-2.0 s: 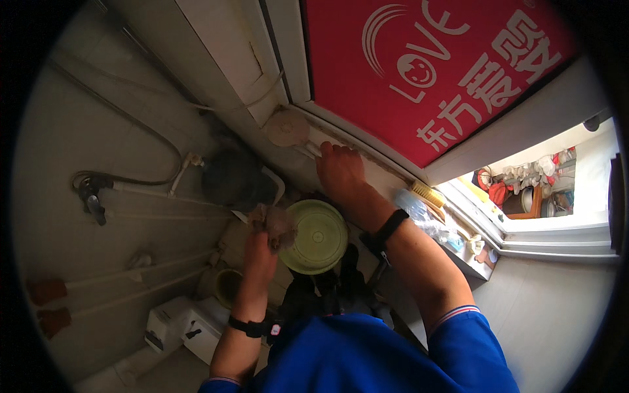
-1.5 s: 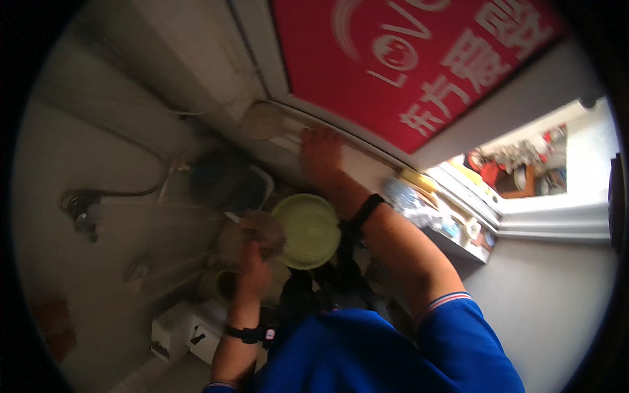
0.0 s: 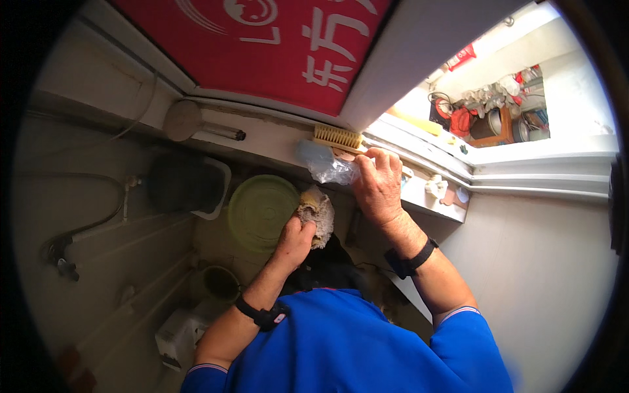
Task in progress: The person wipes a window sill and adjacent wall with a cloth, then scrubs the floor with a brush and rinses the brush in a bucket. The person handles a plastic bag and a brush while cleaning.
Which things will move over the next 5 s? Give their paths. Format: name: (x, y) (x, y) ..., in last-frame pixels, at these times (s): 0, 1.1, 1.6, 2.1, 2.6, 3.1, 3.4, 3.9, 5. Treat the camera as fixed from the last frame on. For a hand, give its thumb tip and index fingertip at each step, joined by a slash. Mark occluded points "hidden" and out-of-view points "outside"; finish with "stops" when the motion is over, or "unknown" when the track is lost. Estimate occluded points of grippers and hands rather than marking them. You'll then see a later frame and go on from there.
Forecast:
beige-grey cleaning cloth: (316, 213) (264, 199) (350, 222) (350, 191) (369, 179) (441, 71) (406, 100) (396, 87) (347, 129)
clear plastic bag with blue contents: (329, 165) (294, 152) stops
yellow bristle brush: (341, 140) (286, 123) stops
left hand: (310, 223)/(311, 219) (259, 210)/(265, 203) (349, 236)/(347, 216) (342, 217)/(332, 192) (298, 240)/(292, 212) (223, 271)/(220, 260) (244, 256)/(242, 246) (242, 263)/(241, 252) (235, 268)/(233, 260)
right hand: (363, 175)/(359, 158) (336, 201)/(336, 171) (347, 227)/(351, 202) (363, 191)/(363, 168) (374, 186)/(380, 160) (414, 77)/(435, 66) (393, 107)/(413, 94) (387, 97)/(424, 76) (362, 139)/(370, 106)

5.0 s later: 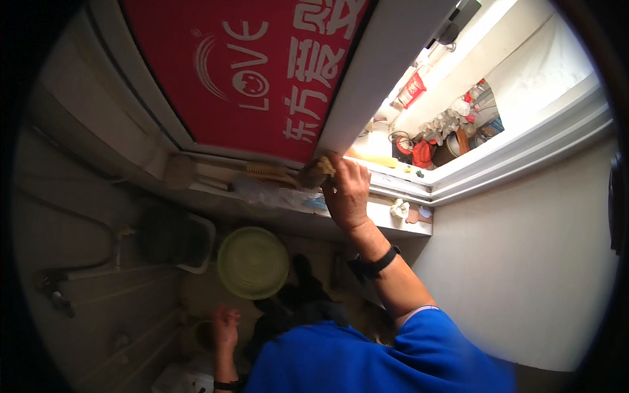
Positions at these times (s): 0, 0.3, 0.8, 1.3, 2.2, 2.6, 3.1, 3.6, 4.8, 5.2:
beige-grey cleaning cloth: (318, 172) (328, 159) (305, 172) (388, 100) (300, 160) (347, 68) (328, 72) (119, 24) (199, 153) (218, 156)
left hand: (231, 311)/(227, 304) (235, 295)/(233, 288) (245, 279)/(239, 258) outside (247, 304)/(247, 290) (243, 297)/(240, 285) (251, 298)/(247, 286) (249, 306)/(247, 297) (237, 314)/(233, 305) (232, 310)/(228, 302)
right hand: (330, 178)/(333, 151) (328, 171)/(348, 148) (308, 179)/(320, 165) (391, 108)/(415, 92) (300, 169)/(314, 155) (355, 89)/(383, 47) (330, 83)/(343, 49) (127, 37)/outside (209, 155)/(207, 143) (215, 162)/(215, 147)

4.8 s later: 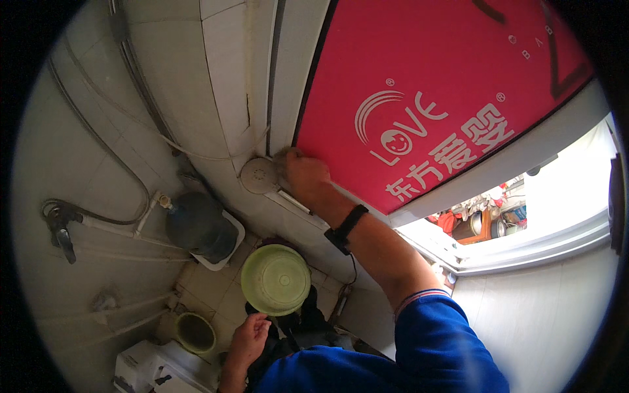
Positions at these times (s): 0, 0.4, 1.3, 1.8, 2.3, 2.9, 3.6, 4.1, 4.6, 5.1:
beige-grey cleaning cloth: (284, 165) (304, 176) (457, 218) (443, 226) (410, 322) (406, 348) (431, 348) (418, 375) (478, 379) (436, 365)
left hand: (268, 325)/(265, 316) (263, 320)/(260, 311) (295, 320)/(292, 312) (279, 339)/(277, 332) (215, 359)/(215, 353) (211, 357)/(213, 350) (239, 357)/(240, 349) (265, 381)/(266, 372) (258, 368)/(259, 362) (253, 364)/(254, 356)
right hand: (294, 171)/(295, 159) (301, 181)/(303, 166) (462, 214)/(462, 207) (454, 222)/(452, 211) (418, 324)/(422, 310) (411, 351)/(417, 342) (440, 359)/(442, 347) (425, 375)/(426, 367) (480, 385)/(483, 377) (434, 363)/(436, 359)

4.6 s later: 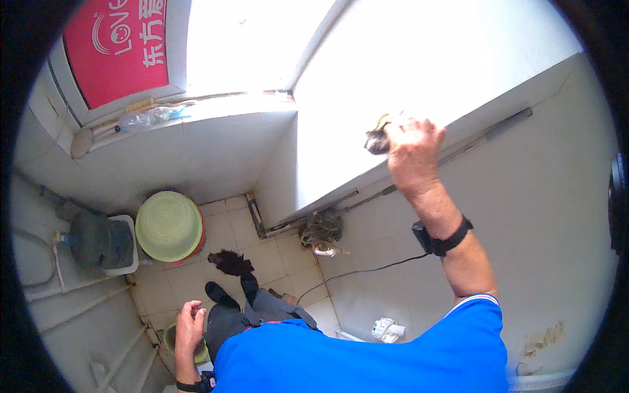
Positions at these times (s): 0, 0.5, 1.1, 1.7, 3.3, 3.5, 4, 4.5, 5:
beige-grey cleaning cloth: (382, 137) (337, 171) (326, 106) (338, 23) (304, 62) (302, 63) outside outside outside
left hand: (201, 311)/(199, 304) (194, 311)/(192, 303) (182, 312)/(178, 306) (196, 287)/(194, 281) (161, 267)/(162, 263) (169, 255)/(169, 252) (210, 230)/(209, 224) (198, 238)/(196, 233) (203, 232)/(202, 226)
right hand: (394, 141)/(387, 131) (335, 171)/(334, 167) (334, 106)/(334, 106) (349, 27)/(351, 24) (321, 59)/(325, 59) (318, 60)/(321, 59) outside outside outside

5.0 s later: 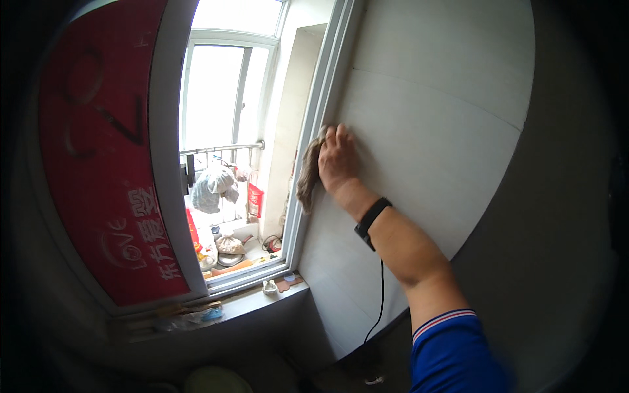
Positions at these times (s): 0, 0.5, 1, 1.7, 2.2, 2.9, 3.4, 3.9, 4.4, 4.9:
beige-grey cleaning cloth: (312, 167) (332, 67) (217, 49) hidden (49, 252) (207, 315) (235, 290) (237, 289) (237, 289) hidden
left hand: outside/(255, 392) outside outside outside outside outside outside outside outside outside
right hand: (325, 150)/(330, 143) (347, 46)/(351, 45) (218, 50)/(221, 28) unknown

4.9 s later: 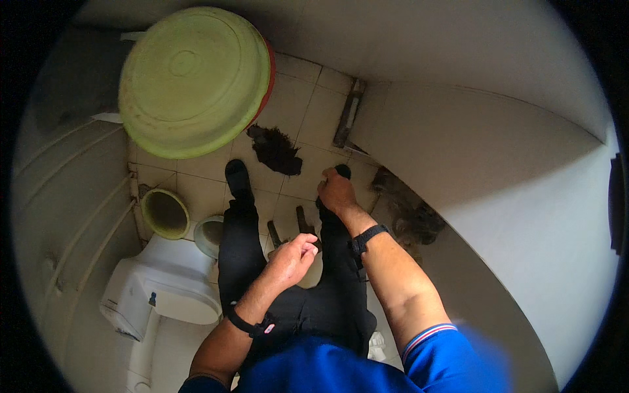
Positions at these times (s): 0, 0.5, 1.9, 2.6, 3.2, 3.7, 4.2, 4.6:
dark shaggy rag: (275, 150) (275, 145) (322, 107) (315, 134) (302, 166) (320, 105) (276, 168) (297, 129)
left hand: (314, 251)/(313, 240) (286, 194)/(284, 189) (297, 173)/(297, 168) (299, 172)/(299, 168) (301, 175)/(302, 171) stops
right hand: (323, 185)/(327, 174) (284, 174)/(282, 167) (326, 119)/(329, 106) (315, 143)/(323, 130) (296, 182)/(294, 170) (320, 115)/(332, 98) (282, 178)/(279, 165) (309, 131)/(307, 116)

